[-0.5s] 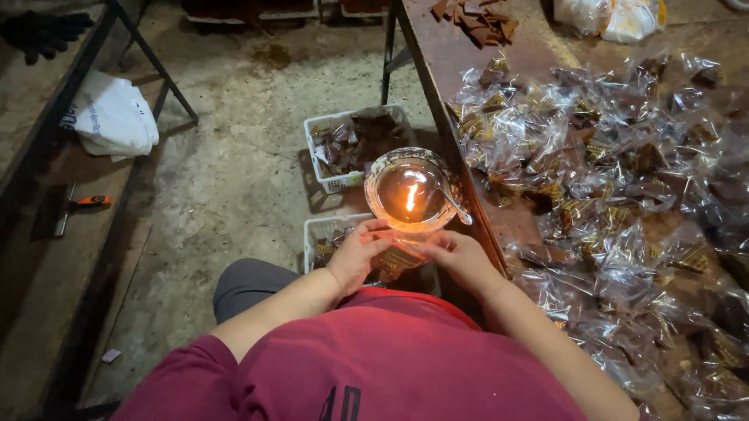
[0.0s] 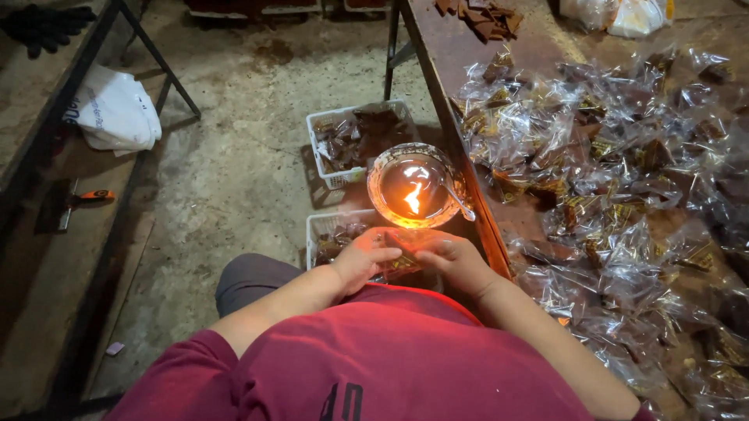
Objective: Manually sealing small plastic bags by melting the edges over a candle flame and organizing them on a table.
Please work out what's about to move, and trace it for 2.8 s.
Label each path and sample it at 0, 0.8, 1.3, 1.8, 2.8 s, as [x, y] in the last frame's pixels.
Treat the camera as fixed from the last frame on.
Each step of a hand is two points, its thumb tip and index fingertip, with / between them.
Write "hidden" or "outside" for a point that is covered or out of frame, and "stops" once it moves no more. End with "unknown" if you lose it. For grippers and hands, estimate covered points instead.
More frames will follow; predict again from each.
small clear plastic bag of brown pieces: [401, 257] [402, 252] [410, 238] [406, 238] hidden
left hand: [404, 252]/[398, 229] [392, 233]/[389, 235] [419, 255]/[411, 255] [412, 243]/[414, 251] [376, 244]/[344, 233]
right hand: [412, 254]/[411, 250] [423, 248]/[430, 248] [468, 207]/[463, 216] [445, 217]/[440, 219] [546, 214]/[586, 197]

